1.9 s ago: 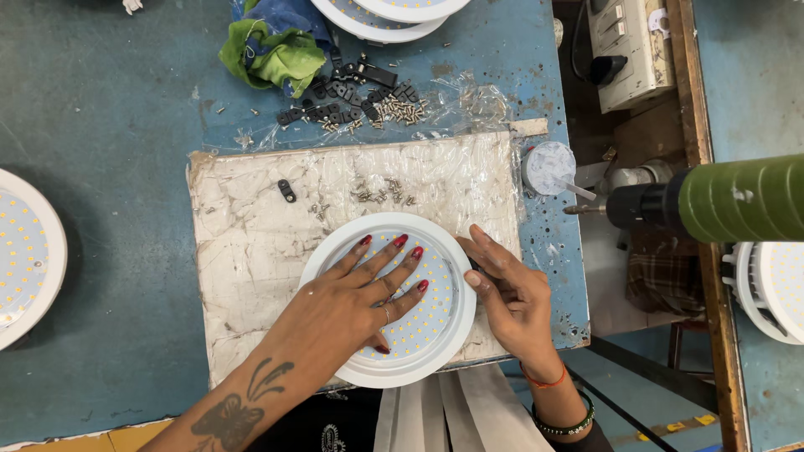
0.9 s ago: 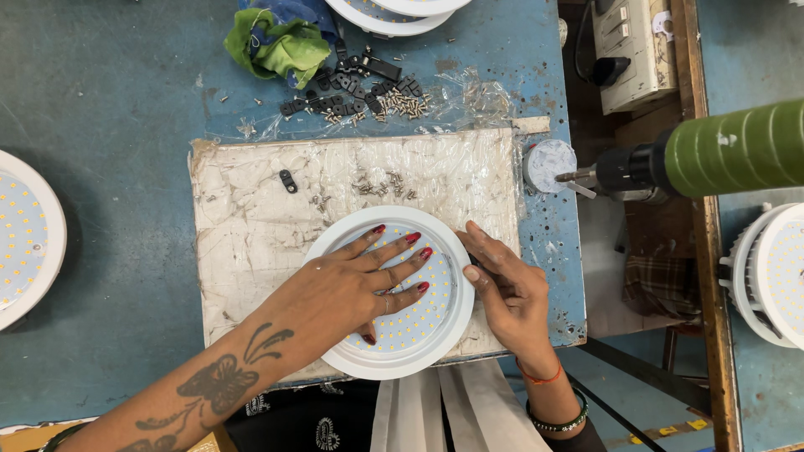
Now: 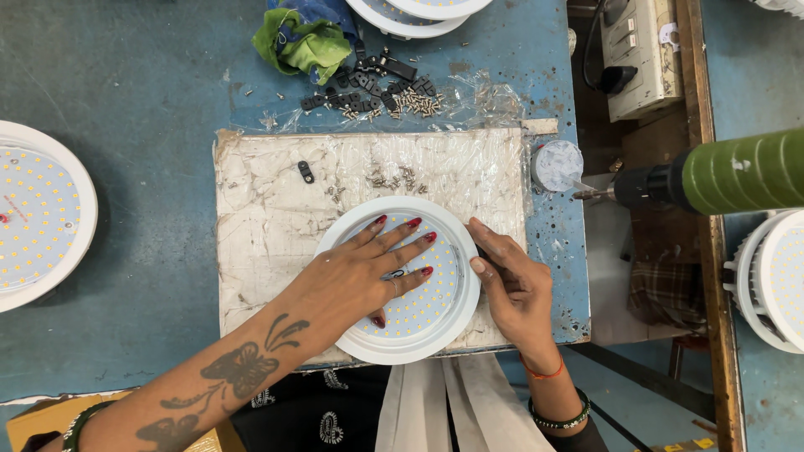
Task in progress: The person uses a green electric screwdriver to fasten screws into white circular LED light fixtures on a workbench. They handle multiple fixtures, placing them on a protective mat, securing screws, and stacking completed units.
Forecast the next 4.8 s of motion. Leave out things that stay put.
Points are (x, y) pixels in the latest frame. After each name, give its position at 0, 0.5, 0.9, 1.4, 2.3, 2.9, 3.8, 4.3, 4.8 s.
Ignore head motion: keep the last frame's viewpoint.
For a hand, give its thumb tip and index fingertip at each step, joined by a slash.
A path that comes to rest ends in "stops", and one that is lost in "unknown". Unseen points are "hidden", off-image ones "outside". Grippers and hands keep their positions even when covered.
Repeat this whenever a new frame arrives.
green electric screwdriver: (722, 177) (722, 177) (722, 177) (722, 177) (722, 177) (722, 177) outside outside outside
white round LED light fixture: (397, 280) (396, 278) (397, 281) (397, 294) (392, 286) (389, 296) (399, 292) stops
left hand: (373, 326)/(434, 273) (376, 324)/(435, 274) (373, 326)/(435, 277) (385, 351)/(406, 297) (301, 287)/(303, 242) (305, 282)/(303, 246) (353, 108)/(356, 106) (339, 131)/(342, 125) (294, 120)/(303, 107)
right hand: (476, 260)/(476, 224) (474, 257)/(473, 222) (474, 260)/(471, 225) (476, 275)/(463, 253) (389, 339)/(376, 293) (403, 345)/(397, 300) outside outside unknown

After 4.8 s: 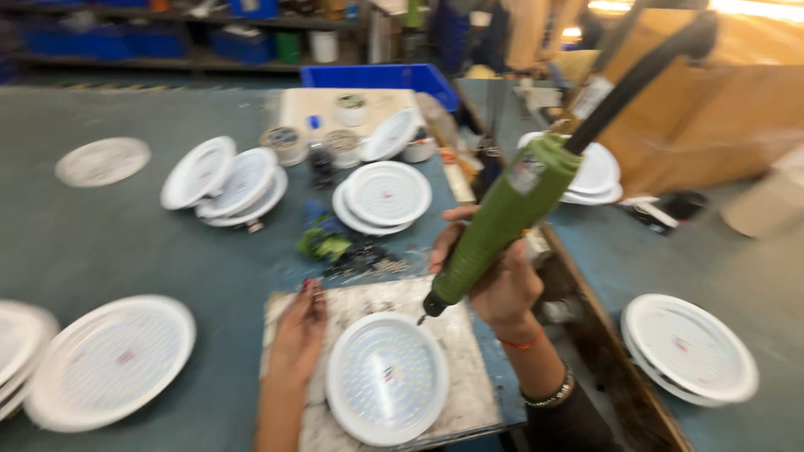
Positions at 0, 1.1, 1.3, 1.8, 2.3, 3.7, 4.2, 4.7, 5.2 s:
green electric screwdriver: (502, 223) (444, 221) (449, 227) (460, 238) (475, 242) (485, 236) (470, 236) (485, 258) (476, 268)
left hand: (307, 292)/(312, 285) (271, 296)/(284, 296) (271, 293)/(284, 297) (259, 306)/(268, 314) (312, 332)/(317, 340) (314, 301)/(311, 299) (336, 366)/(321, 355) (368, 378)/(335, 369) (369, 380)/(341, 370)
right hand: (528, 245)/(450, 214) (451, 256)/(382, 245) (458, 262)/(388, 250) (466, 277)/(394, 261) (504, 282)/(411, 284) (506, 265)/(431, 274) (502, 265)/(432, 267) (510, 298)/(416, 312) (503, 309)/(404, 318)

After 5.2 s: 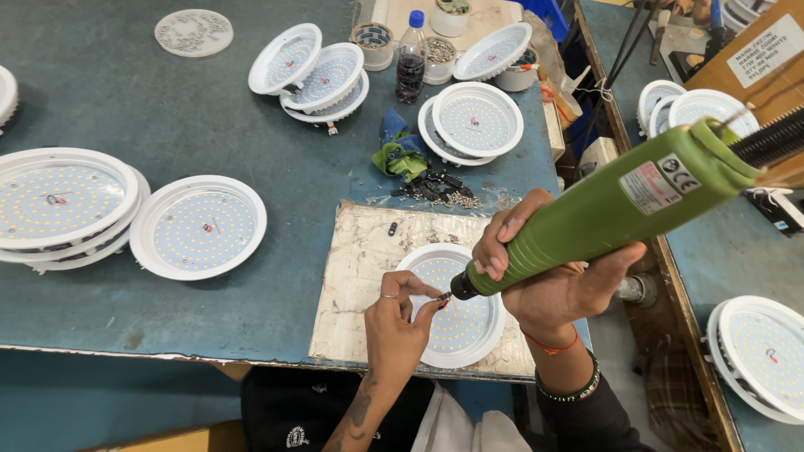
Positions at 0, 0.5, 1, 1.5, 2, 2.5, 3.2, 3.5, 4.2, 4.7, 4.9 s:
green electric screwdriver: (603, 211) (631, 213) (625, 237) (626, 287) (633, 299) (625, 300) (624, 308) (621, 291) (632, 301) (601, 304) (602, 303)
left hand: (440, 299)/(416, 283) (363, 250)/(373, 233) (398, 264)/(413, 242) (458, 340)/(465, 287) (462, 332)/(463, 283) (462, 329)/(464, 283) (462, 332)/(466, 284) (451, 314)/(453, 279) (371, 267)/(369, 265) (427, 324)/(409, 308) (428, 328)/(412, 311)
right hand: (655, 257)/(513, 245) (691, 248)/(559, 240) (675, 273)/(556, 255) (680, 322)/(554, 288) (681, 346)/(560, 294) (661, 346)/(552, 288) (652, 344)/(556, 293) (702, 330)/(582, 293) (724, 334)/(591, 302) (716, 340)/(551, 302) (711, 340)/(553, 303)

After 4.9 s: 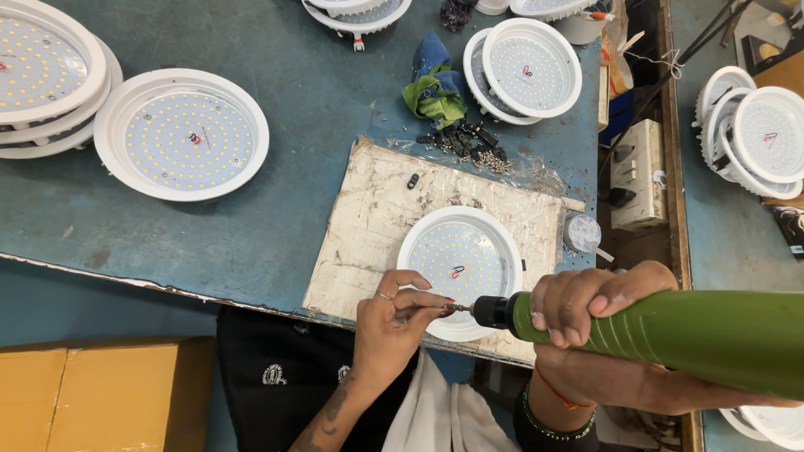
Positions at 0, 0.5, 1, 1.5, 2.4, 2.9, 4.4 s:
green electric screwdriver: (666, 333) (663, 337) (641, 248) (588, 205) (652, 197) (709, 259) (700, 263)
left hand: (438, 307)/(424, 286) (443, 311)/(431, 295) (473, 335)/(442, 275) (435, 330)/(444, 274) (454, 338)/(446, 273) (427, 198)/(425, 194) (465, 289)/(447, 245)
right hand: (790, 403)/(608, 321) (784, 404)/(600, 321) (677, 307)/(550, 243) (613, 255)/(508, 209) (688, 243)/(553, 198) (782, 326)/(624, 256) (759, 333)/(595, 260)

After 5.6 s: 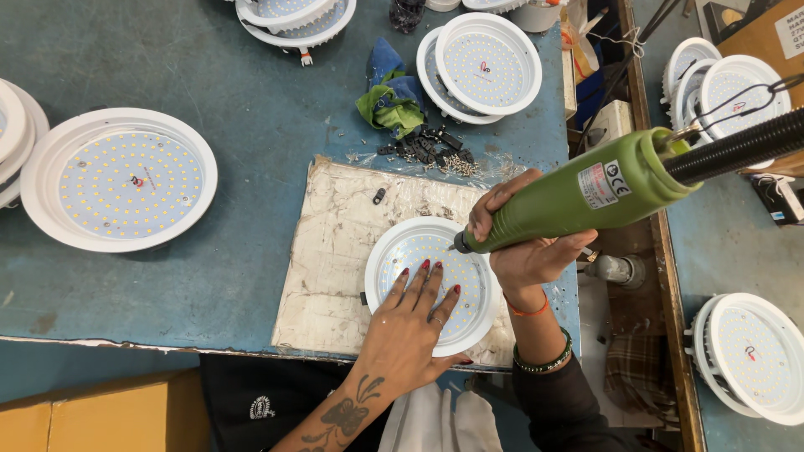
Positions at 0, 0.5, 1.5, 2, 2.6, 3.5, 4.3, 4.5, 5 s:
green electric screwdriver: (578, 196) (683, 227) (699, 242) (671, 257) (632, 283) (585, 335) (574, 348) (582, 370) (578, 348)
left hand: (464, 359)/(453, 288) (443, 269)/(438, 239) (402, 211)/(396, 191) (425, 283)/(419, 261) (386, 271)/(380, 243) (389, 261)/(383, 251) (389, 261)/(382, 253) stops
right hand: (600, 245)/(500, 211) (747, 284)/(600, 237) (743, 311)/(587, 249) (740, 325)/(567, 268) (683, 342)/(538, 285) (614, 395)/(491, 313) (605, 399)/(479, 327) (597, 415)/(484, 331) (615, 399)/(492, 326)

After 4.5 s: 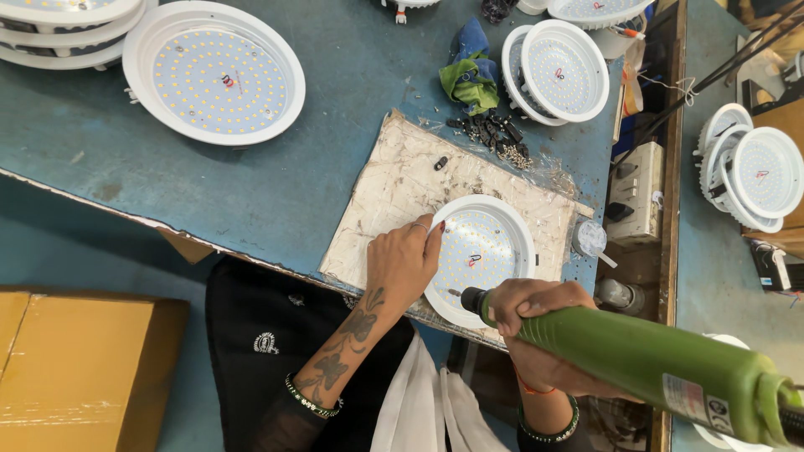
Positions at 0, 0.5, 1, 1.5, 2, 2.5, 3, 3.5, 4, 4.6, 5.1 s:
green electric screwdriver: (628, 355) (623, 337) (661, 341) (641, 343) (628, 365) (622, 359) (638, 349) (630, 323) (653, 303) (651, 284) (624, 254)
left hand: (439, 227)/(430, 221) (440, 228)/(431, 226) (459, 255)/(428, 240) (457, 253)/(429, 243) (457, 252)/(428, 240) (457, 251)/(430, 237) (458, 251)/(433, 240) (458, 250)/(432, 240) (461, 247)/(432, 232) (461, 253)/(433, 241) (460, 254)/(429, 236)
right hand: (637, 396)/(531, 307) (651, 388)/(538, 304) (738, 405)/(604, 326) (699, 395)/(574, 313) (649, 395)/(559, 329) (636, 396)/(554, 325) (656, 394)/(553, 314) (680, 375)/(555, 303) (746, 371)/(617, 303) (696, 342)/(557, 273) (661, 307)/(523, 256)

